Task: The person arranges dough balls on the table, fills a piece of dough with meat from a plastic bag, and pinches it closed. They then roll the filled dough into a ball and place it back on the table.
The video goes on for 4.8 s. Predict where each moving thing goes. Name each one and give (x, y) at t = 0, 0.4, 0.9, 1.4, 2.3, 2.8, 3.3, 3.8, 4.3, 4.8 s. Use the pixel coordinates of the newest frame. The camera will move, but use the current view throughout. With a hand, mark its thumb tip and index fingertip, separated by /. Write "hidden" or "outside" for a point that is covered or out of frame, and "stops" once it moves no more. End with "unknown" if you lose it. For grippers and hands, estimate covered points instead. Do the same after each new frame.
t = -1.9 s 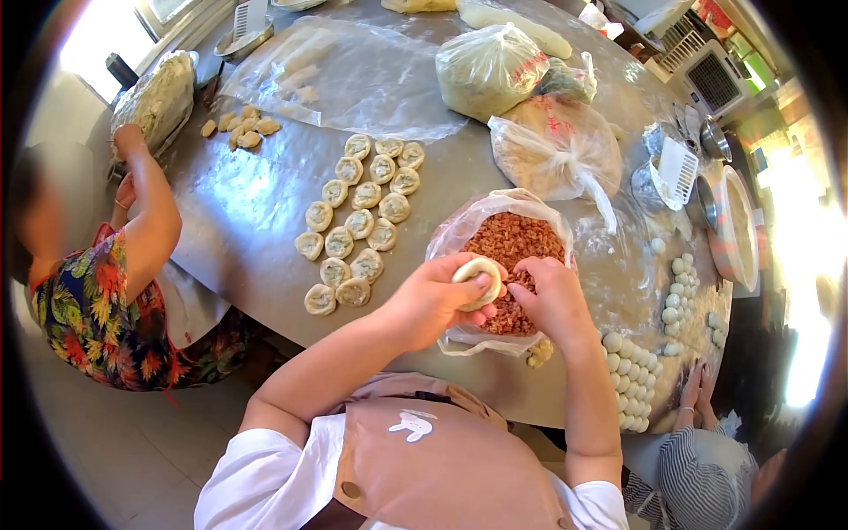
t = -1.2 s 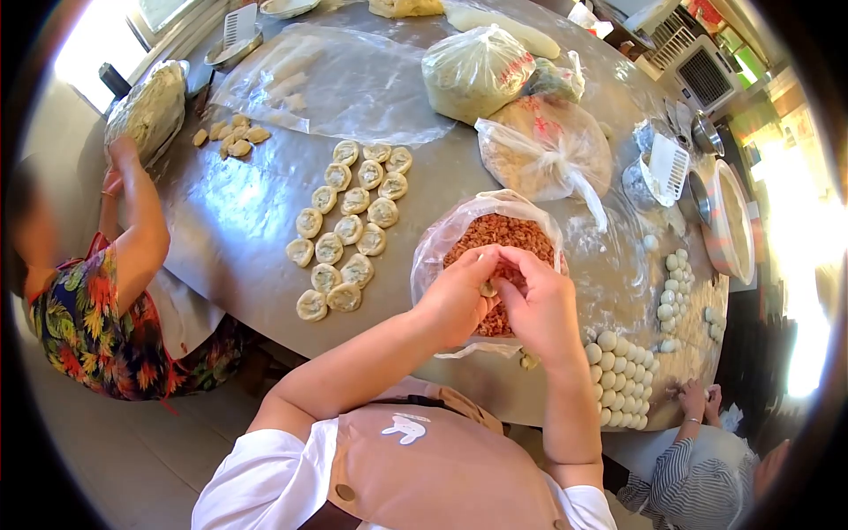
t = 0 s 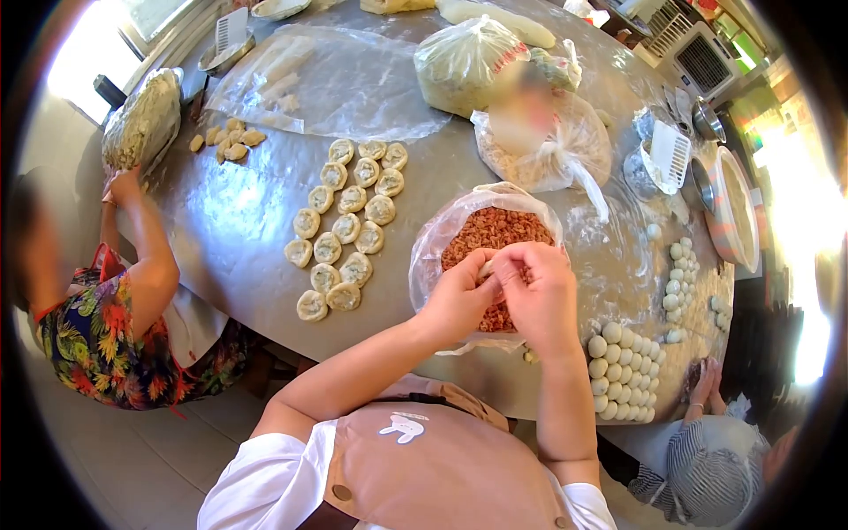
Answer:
filled dough piece: (486, 270) (493, 271) (497, 279) (508, 271) (468, 263) (472, 276) (469, 270) (475, 264) (491, 278) hidden
left hand: (503, 270)/(509, 260) (490, 250)/(513, 249) (512, 286)/(522, 263) (517, 269)/(529, 256) (456, 245)/(478, 241) (477, 263)/(487, 256) (471, 249)/(489, 250) (480, 247)/(498, 247) (489, 250)/(511, 248) (502, 265)/(518, 249)
right hand: (505, 259)/(508, 255) (482, 305)/(526, 239) (504, 295)/(500, 259) (526, 275)/(516, 254) (496, 280)/(504, 267) (495, 258)/(497, 239) (506, 259)/(507, 251) (482, 273)/(478, 259) (474, 291)/(495, 231) (529, 255)/(508, 237)

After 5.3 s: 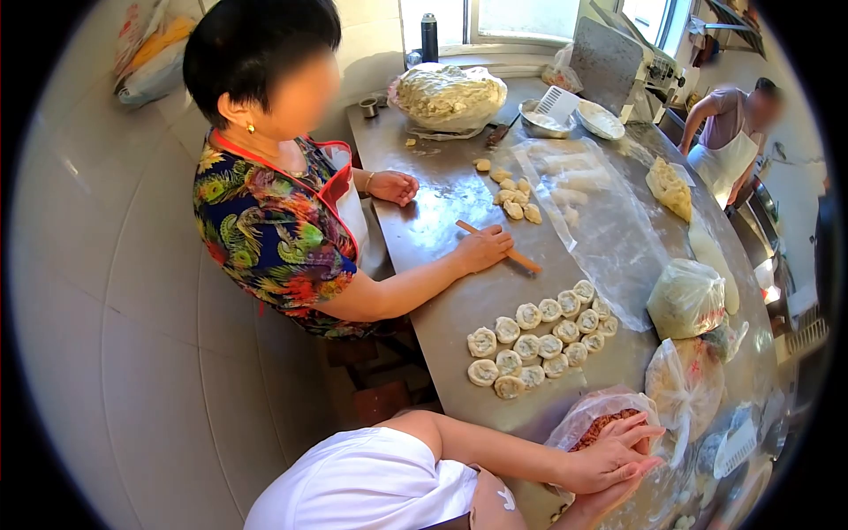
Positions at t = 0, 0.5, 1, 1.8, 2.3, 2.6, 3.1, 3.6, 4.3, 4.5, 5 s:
filled dough piece: hidden hidden (628, 443) (627, 435) (626, 441) (619, 464) (615, 480) (627, 494) (674, 511) (677, 505) (674, 504)
left hand: (635, 475)/(654, 448) (648, 451)/(659, 437) (648, 439)/(640, 452) (640, 428)/(646, 437) (635, 443)/(657, 426) (638, 439)/(631, 456) (634, 490)/(648, 472) (651, 493)/(664, 475) (644, 430)/(646, 414) (629, 403)/(631, 388) (621, 397)/(625, 387)
right hand: (654, 464)/(646, 439) (659, 448)/(660, 431) (677, 479)/(682, 438) (644, 455)/(638, 427) (640, 459)/(638, 429) (626, 460)/(630, 446) (627, 490)/(623, 473) (639, 491)/(623, 476) (677, 502)/(671, 508) (677, 498)/(675, 508) (684, 499)/(681, 512)

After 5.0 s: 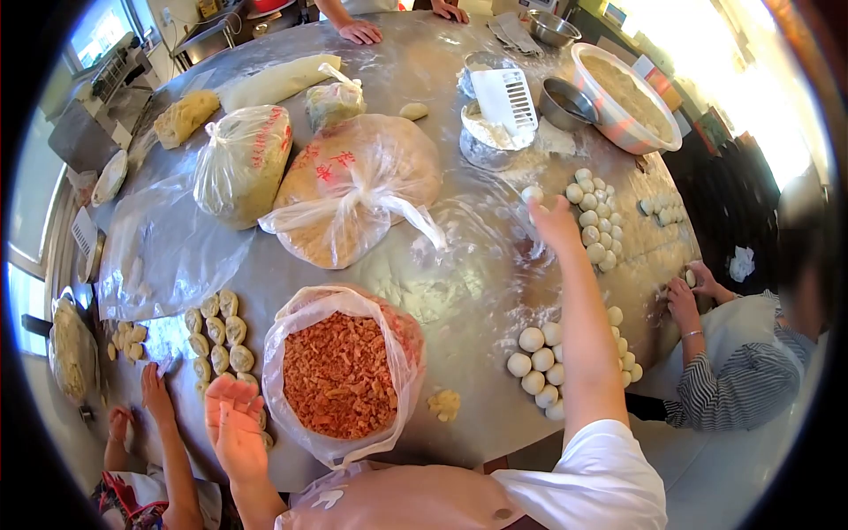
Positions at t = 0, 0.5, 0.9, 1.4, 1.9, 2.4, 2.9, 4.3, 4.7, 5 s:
filled dough piece: (222, 443) (222, 443) (222, 443) (224, 440) (217, 447) (233, 446) (251, 442) (264, 442) (261, 441) (272, 441)
small yellowish dough scrap: (444, 404) (444, 404) (444, 404) (444, 404) (444, 404) (444, 404) hidden hidden (586, 310) (593, 343)
left hand: (221, 404)/(223, 380) (208, 424)/(205, 410) (222, 449)/(202, 439) (230, 439)/(212, 436) (220, 444)/(212, 440) (218, 440)/(221, 420) (230, 432)/(242, 416) (246, 430)/(258, 418) (242, 429)/(255, 417) (252, 429)/(264, 416)
right hand: (536, 201)/(560, 200) (518, 286)/(524, 274) (301, 380)/(301, 341) (310, 390)/(314, 360) (314, 414)/(318, 393) (322, 393)/(316, 371) (424, 426)/(429, 401) (643, 295)/(628, 315) (613, 298)/(589, 292) (625, 308)/(599, 325)

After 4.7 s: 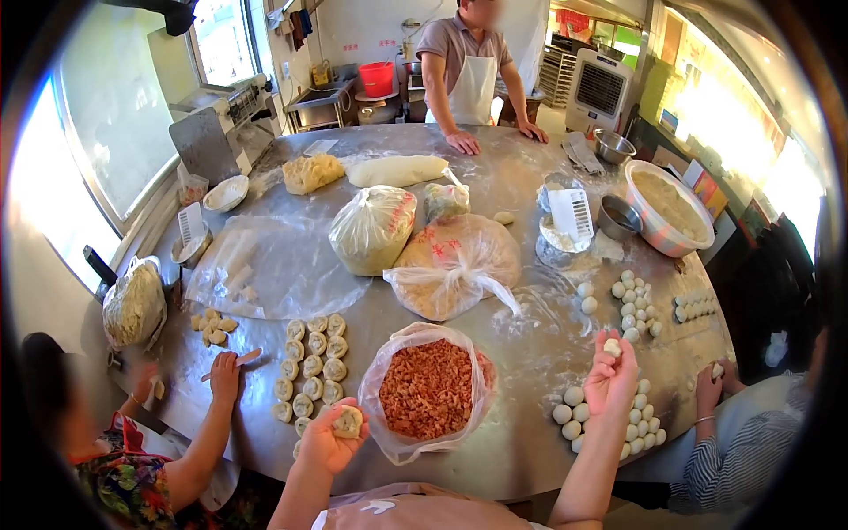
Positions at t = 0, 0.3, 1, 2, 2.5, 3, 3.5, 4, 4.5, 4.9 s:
filled dough piece: (347, 423) (355, 426) (353, 425) (325, 392) (320, 390) (318, 384) (333, 399) (337, 404) (332, 417) (350, 417)
small yellowish dough scrap: (612, 347) (616, 363) (715, 362) hidden hidden hidden (504, 302) hidden hidden hidden
left hand: (336, 408)/(350, 402) (343, 411)/(357, 404) (342, 410)/(356, 404) (312, 377)/(323, 375) (306, 380)/(317, 375) (316, 381)/(323, 379) (323, 387)/(334, 381) (330, 392)/(340, 386) (318, 402)/(329, 397) (338, 403)/(351, 398)
right hand: (631, 338)/(614, 334) (637, 339)/(619, 349) (706, 362)/(704, 341) (744, 183)/(787, 199) (555, 121)/(564, 92) (529, 50)/(532, 41) (497, 308)/(497, 301) unknown

